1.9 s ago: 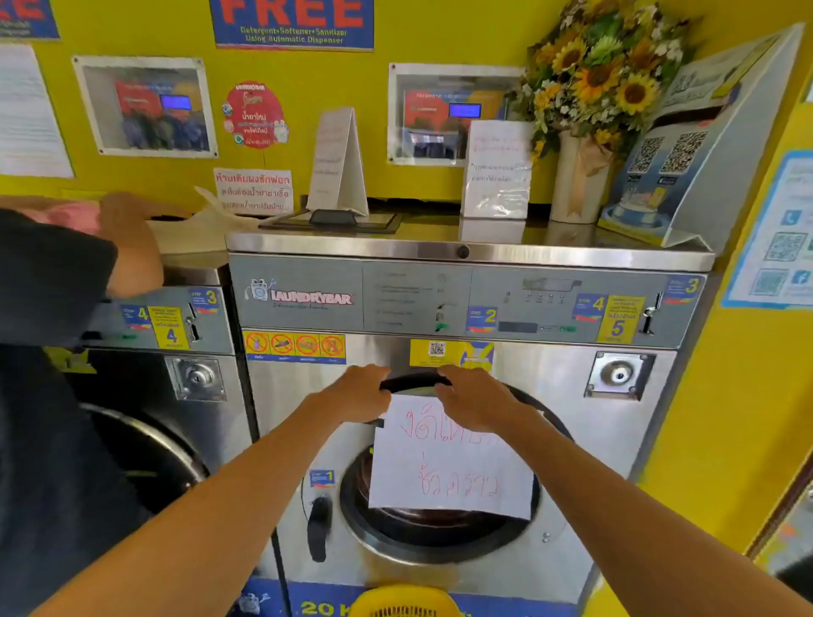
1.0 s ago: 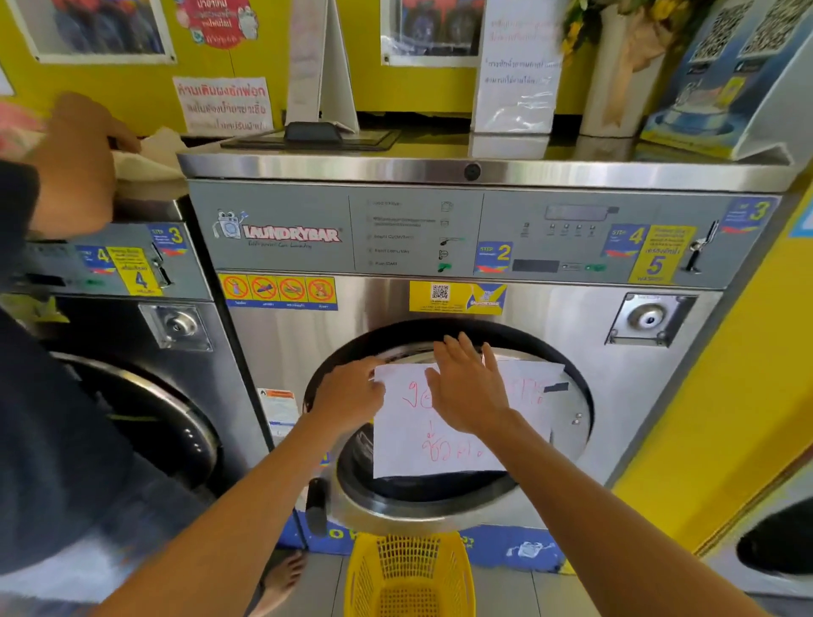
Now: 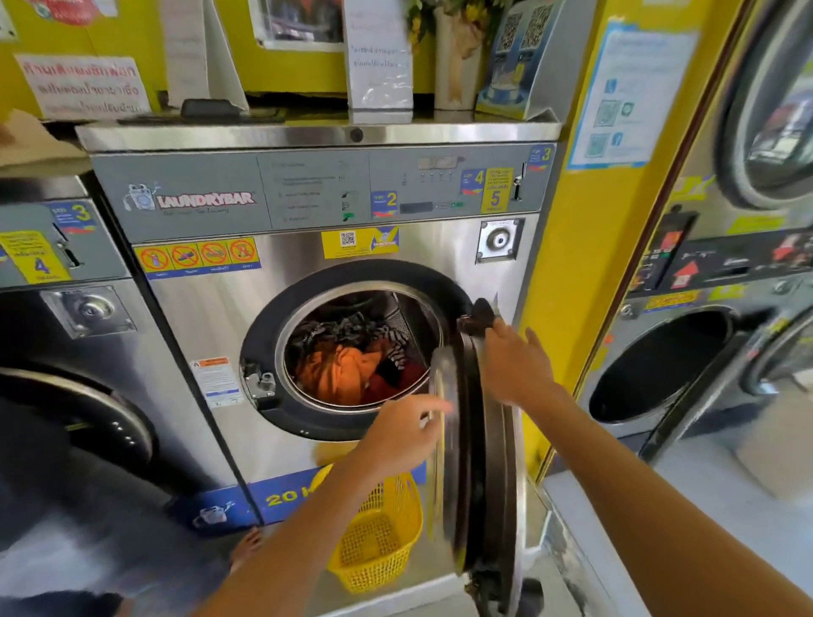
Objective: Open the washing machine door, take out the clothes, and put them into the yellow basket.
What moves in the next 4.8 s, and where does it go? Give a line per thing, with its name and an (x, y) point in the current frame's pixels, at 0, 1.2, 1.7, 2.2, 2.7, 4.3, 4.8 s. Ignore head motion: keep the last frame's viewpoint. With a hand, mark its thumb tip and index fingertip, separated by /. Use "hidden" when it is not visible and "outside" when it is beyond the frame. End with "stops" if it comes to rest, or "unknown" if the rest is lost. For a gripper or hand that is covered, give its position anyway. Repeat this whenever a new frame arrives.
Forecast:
round washer door with paper sign: (483, 458) (579, 441) (567, 421) (436, 391) stops
orange cloth: (338, 371) (338, 371) (338, 371) (338, 371) (338, 371) (349, 490) (360, 501)
left hand: (437, 414)/(455, 405) (529, 379)/(536, 367) (432, 374)/(430, 358) (337, 380)/(339, 374) (330, 385)/(330, 379) (349, 485)/(351, 483) unknown
right hand: (487, 365)/(485, 332) (588, 358)/(571, 313) (496, 345)/(485, 322) (391, 387)/(392, 365) (352, 387)/(349, 367) (349, 378)/(350, 376) unknown

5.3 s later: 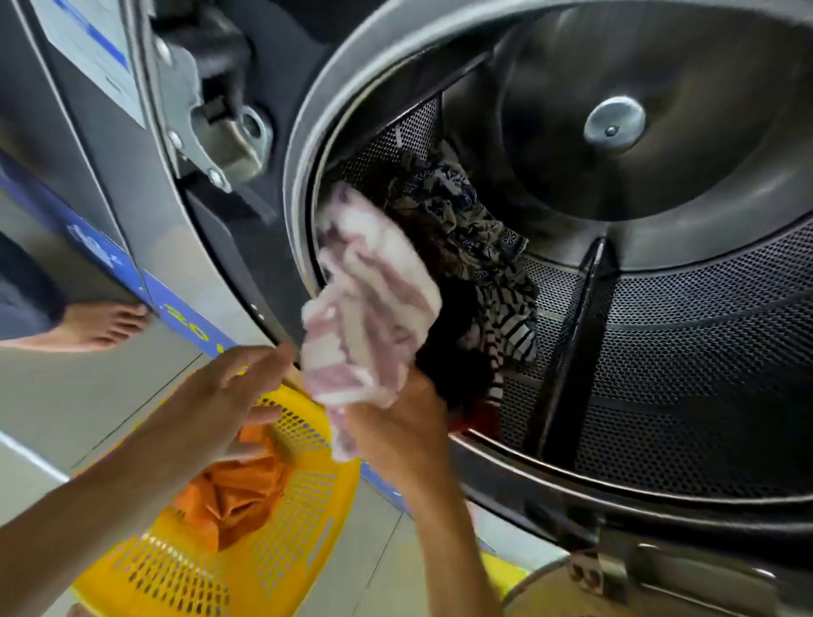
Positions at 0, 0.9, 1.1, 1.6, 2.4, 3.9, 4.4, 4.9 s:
pink and white striped towel: (366, 312) (260, 384) (194, 460) (221, 446) hidden hidden hidden hidden
black garment: (451, 350) (409, 376) (353, 387) (355, 386) (233, 488) (244, 480) stops
black and cream patterned garment: (457, 216) (457, 216) (457, 216) (457, 216) (457, 216) (432, 265) (388, 344) (288, 434)
black and white striped shirt: (508, 324) (508, 324) (508, 324) (508, 324) (508, 324) (372, 358) (313, 444) (362, 364)
red garment: (476, 417) (476, 417) (476, 417) (476, 417) (476, 417) (348, 428) (444, 393) (444, 393)
left hand: (302, 358)/(302, 354) (227, 503)/(236, 477) (185, 541)/(192, 522) (251, 477)/(261, 441) (216, 495)/(217, 436) (381, 314)/(376, 344) (351, 414)/(353, 390) unknown
right hand: (359, 414)/(352, 380) (271, 468)/(285, 438) (245, 513)/(269, 472) (363, 422)/(385, 375) (292, 481)/(278, 468) (392, 343)/(385, 334) (372, 291)/(406, 283) unknown

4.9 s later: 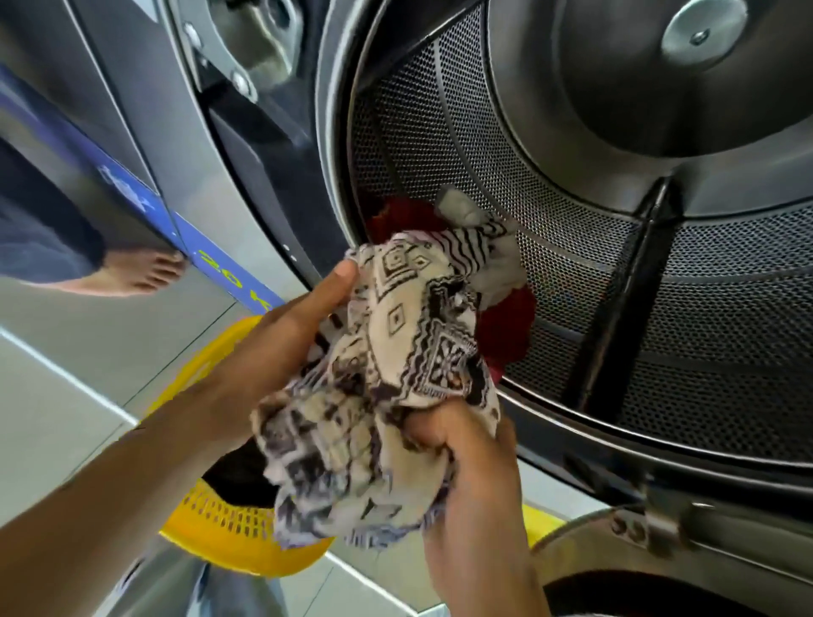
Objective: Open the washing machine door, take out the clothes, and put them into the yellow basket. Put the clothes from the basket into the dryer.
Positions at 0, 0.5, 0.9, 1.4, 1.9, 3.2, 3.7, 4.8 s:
yellow plastic basket: (241, 464) (241, 464) (241, 464) (271, 449) (161, 576) hidden hidden outside
black and cream patterned garment: (318, 386) (209, 478) outside stops

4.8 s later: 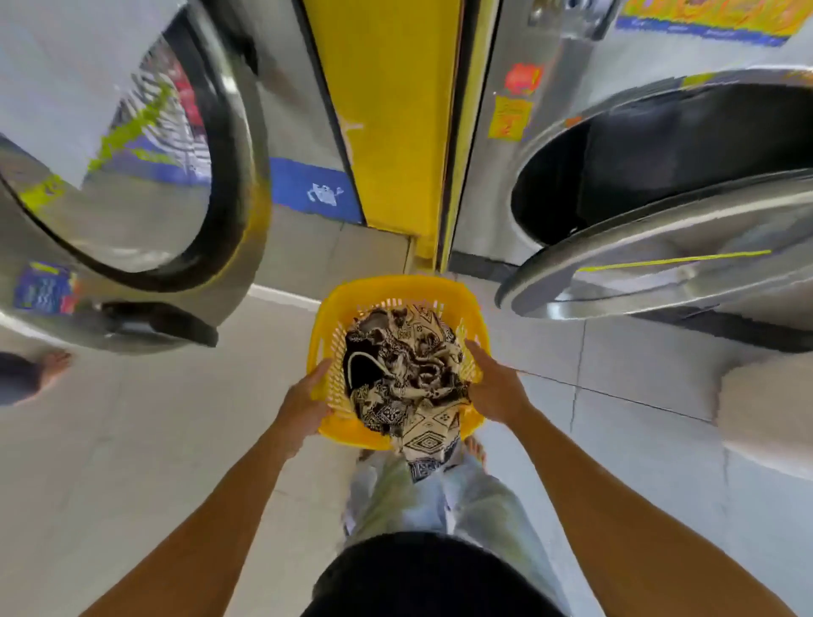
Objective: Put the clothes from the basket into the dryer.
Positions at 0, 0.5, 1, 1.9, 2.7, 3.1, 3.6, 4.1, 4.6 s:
yellow plastic basket: (398, 363) (399, 370) (376, 368) stops
round glass dryer door: (667, 261) (667, 261) (667, 261) (667, 261) (750, 343) outside outside outside (669, 272)
left hand: (326, 413)/(334, 355) (358, 417)/(346, 379) (335, 411)/(329, 380) (503, 283)/(504, 241) (607, 403)/(643, 391) (775, 546)/(803, 507) outside outside (644, 436)/(670, 405)
right hand: (480, 391)/(468, 338) (463, 364)/(441, 330) (428, 374)/(415, 350) (557, 280)/(567, 252) (660, 421)/(688, 418) outside outside outside (740, 479)/(742, 437)

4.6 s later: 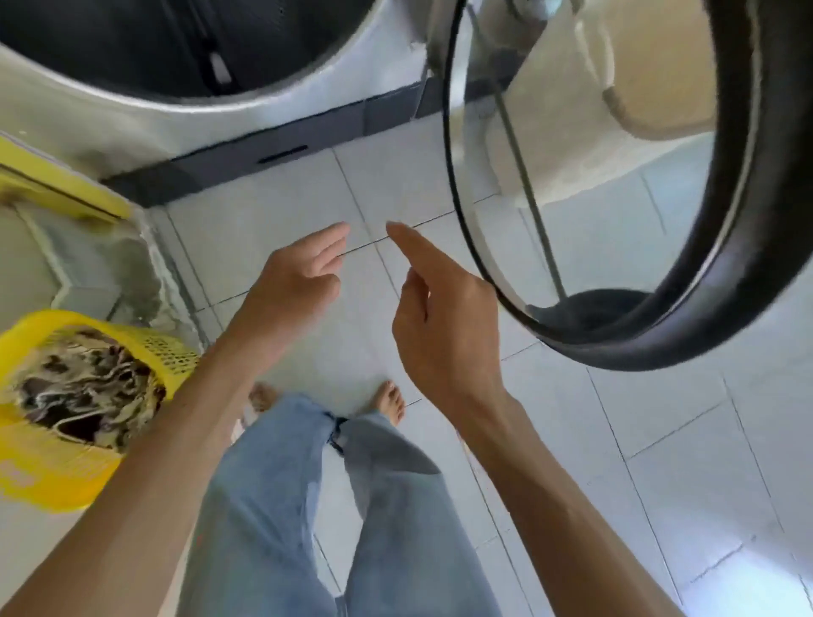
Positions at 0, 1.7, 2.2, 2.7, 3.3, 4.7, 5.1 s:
black garment: (70, 422) (70, 422) (70, 422) (70, 422) (70, 422) (96, 368) (203, 148)
black and cream patterned garment: (89, 388) (82, 390) (139, 214) outside (164, 44) stops
left hand: (325, 295)/(346, 228) outside (15, 176)/outside outside (105, 264)/(80, 245) outside/(16, 392) (65, 122)/(97, 118)
right hand: (420, 281)/(396, 221) outside/(3, 375) unknown

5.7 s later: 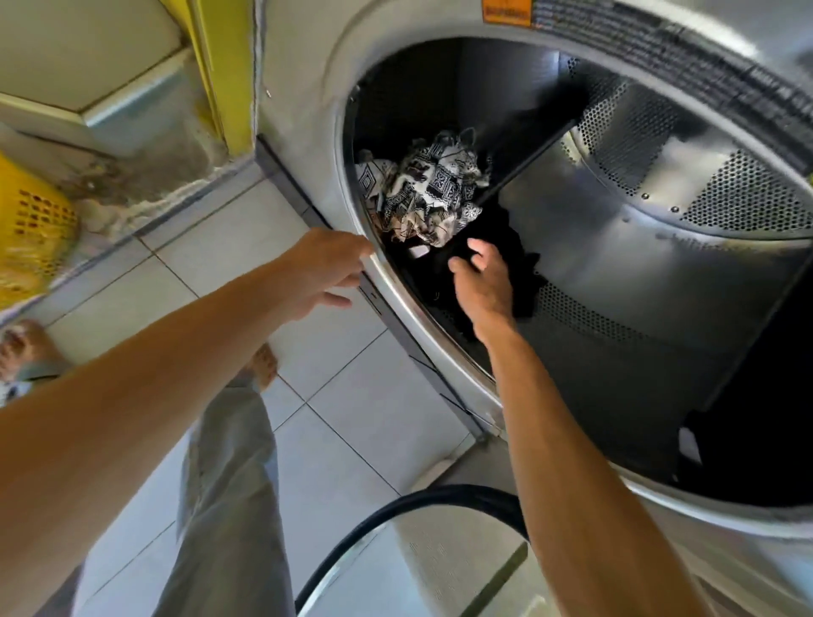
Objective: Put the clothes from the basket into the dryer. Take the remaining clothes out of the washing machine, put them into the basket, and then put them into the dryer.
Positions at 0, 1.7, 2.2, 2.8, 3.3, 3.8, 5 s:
yellow plastic basket: (28, 235) (28, 235) (28, 235) (28, 235) (28, 235) (28, 235) (44, 253)
orange cloth: hidden outside (227, 184) (484, 182) (502, 153) (502, 153) hidden
pink and white striped towel: hidden outside (230, 269) (460, 245) (421, 187) (439, 203) (439, 203)
left hand: (367, 250)/(366, 250) outside unknown
right hand: (455, 260)/(467, 242) outside unknown

